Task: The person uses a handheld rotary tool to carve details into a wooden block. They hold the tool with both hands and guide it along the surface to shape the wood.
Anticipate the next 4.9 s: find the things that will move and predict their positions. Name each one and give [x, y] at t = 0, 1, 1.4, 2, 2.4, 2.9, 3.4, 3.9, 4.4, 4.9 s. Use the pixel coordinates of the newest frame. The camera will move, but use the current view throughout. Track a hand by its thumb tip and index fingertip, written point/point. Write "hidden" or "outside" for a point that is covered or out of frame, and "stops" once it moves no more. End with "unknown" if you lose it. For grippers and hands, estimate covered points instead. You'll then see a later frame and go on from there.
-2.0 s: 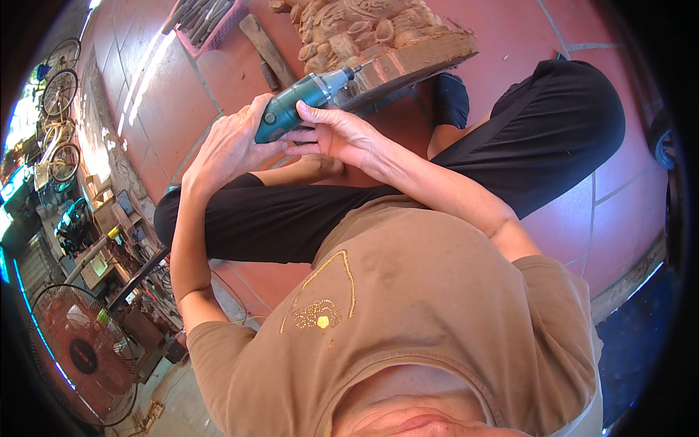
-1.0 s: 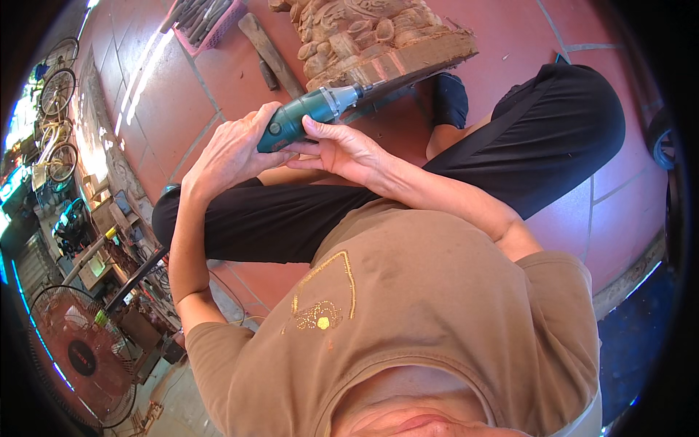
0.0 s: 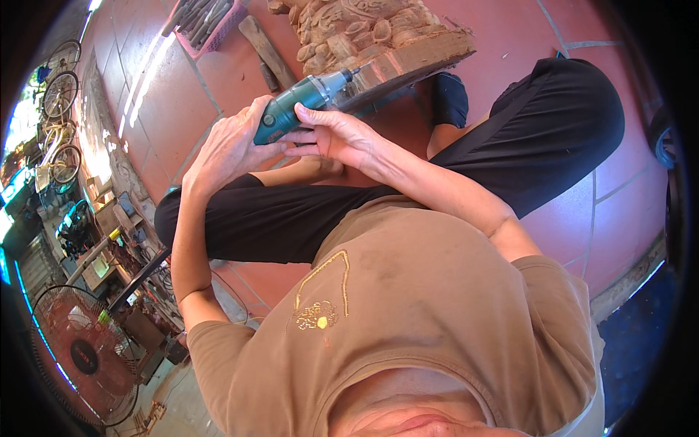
green rotary tool: [299, 102] [304, 110] [299, 101] [291, 96] [294, 92] [312, 98] [316, 98] [317, 95] [313, 91] [313, 90]
right hand: [297, 106]/[281, 111] [301, 115]/[285, 119] [296, 107]/[281, 113] [287, 101]/[270, 104] [294, 96]/[275, 97] [315, 101]/[291, 101] [320, 100]/[295, 101] [320, 96]/[297, 98] stops

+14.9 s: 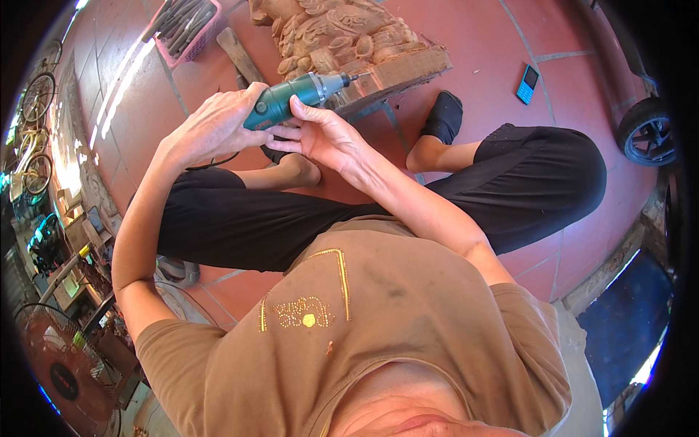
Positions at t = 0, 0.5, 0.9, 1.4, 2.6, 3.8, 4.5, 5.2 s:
green rotary tool: [291, 97] [295, 104] [290, 96] [297, 104] [291, 95] [319, 106] stops
left hand: [265, 133]/[257, 101] [266, 140]/[262, 106] [265, 132]/[255, 101] [268, 139]/[262, 105] [266, 134]/[256, 102] [291, 149]/[282, 109] stops
right hand: [293, 96]/[273, 100] [298, 104]/[277, 106] [293, 95]/[272, 98] [299, 103]/[278, 107] [291, 95]/[271, 99] [319, 110]/[298, 110] stops

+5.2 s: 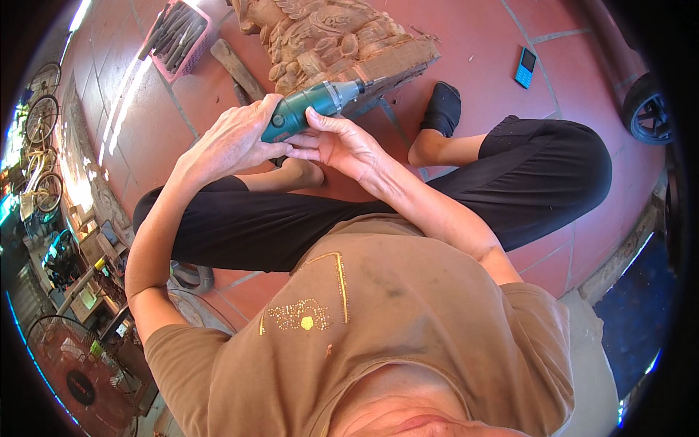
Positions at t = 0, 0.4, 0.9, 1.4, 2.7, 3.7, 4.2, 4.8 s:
green rotary tool: [308, 105] [307, 105] [306, 103] [306, 102] [303, 97] [301, 94] stops
left hand: [285, 149]/[271, 111] [280, 149]/[279, 104] [283, 147]/[275, 106] [277, 144]/[275, 103] [279, 137]/[272, 97] [280, 134]/[266, 100] stops
right hand: [309, 110]/[290, 111] [309, 108]/[289, 110] [307, 107]/[288, 109] [306, 104]/[288, 108] [302, 99]/[287, 102] [300, 95]/[283, 100] stops

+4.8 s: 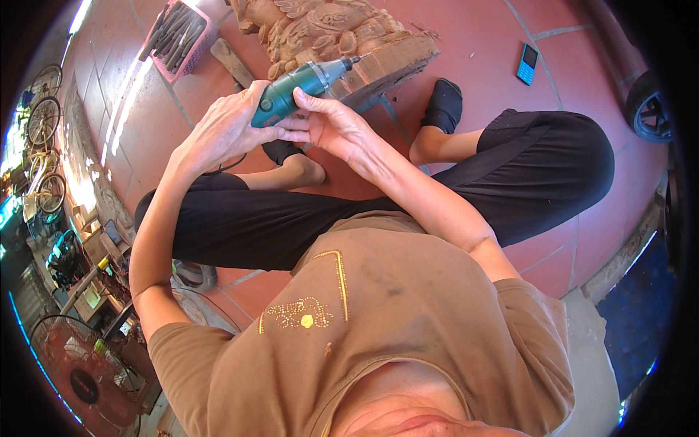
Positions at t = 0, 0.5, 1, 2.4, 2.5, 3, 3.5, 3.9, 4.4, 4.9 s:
green rotary tool: [296, 88] [297, 90] [296, 89] [300, 97] [299, 97] [301, 99] [302, 102] stops
left hand: [276, 129]/[263, 97] [273, 131]/[267, 94] [276, 131]/[264, 99] [277, 139]/[271, 99] [278, 140]/[271, 100] [281, 143]/[269, 101] [283, 144]/[269, 107] [283, 145]/[269, 109] [282, 146]/[272, 109] [285, 145]/[275, 106]
right hand: [296, 89]/[279, 95] [297, 90]/[279, 97] [296, 91]/[279, 97] [299, 99]/[282, 102] [299, 100]/[282, 103] [300, 102]/[283, 105] [300, 103]/[285, 106] stops

